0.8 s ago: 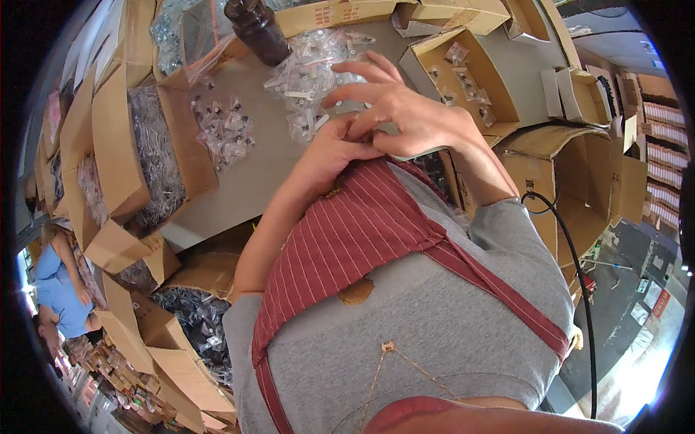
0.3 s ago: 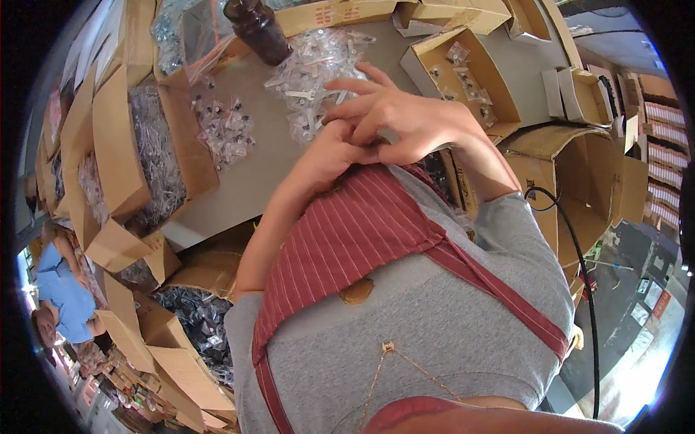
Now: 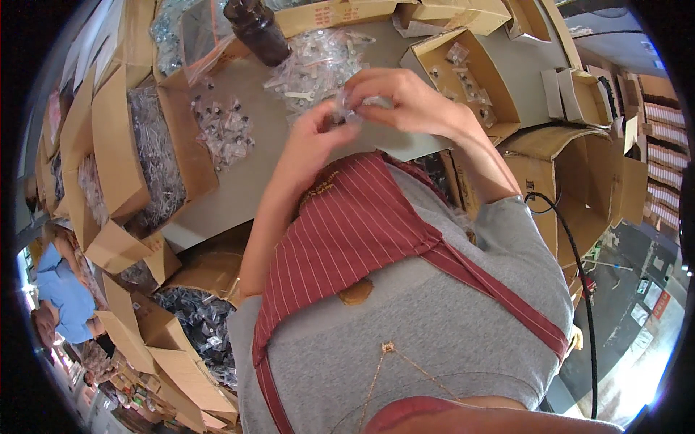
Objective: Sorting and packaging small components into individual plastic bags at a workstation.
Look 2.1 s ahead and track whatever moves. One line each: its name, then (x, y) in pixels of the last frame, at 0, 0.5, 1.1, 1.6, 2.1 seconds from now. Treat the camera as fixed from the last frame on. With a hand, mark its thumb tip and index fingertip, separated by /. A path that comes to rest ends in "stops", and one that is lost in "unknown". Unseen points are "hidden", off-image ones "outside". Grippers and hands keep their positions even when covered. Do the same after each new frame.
small clear plastic bag: (344, 106) (334, 113) outside (316, 104) (339, 106)
left hand: (356, 130)/(357, 113) (324, 107)/(322, 108) (292, 114)/(285, 117) (313, 131)/(306, 127) (321, 121)/(322, 112)
right hand: (368, 122)/(358, 117) (345, 109)/(337, 92) outside/(353, 4) (319, 80)/(310, 81) (330, 92)/(332, 85)

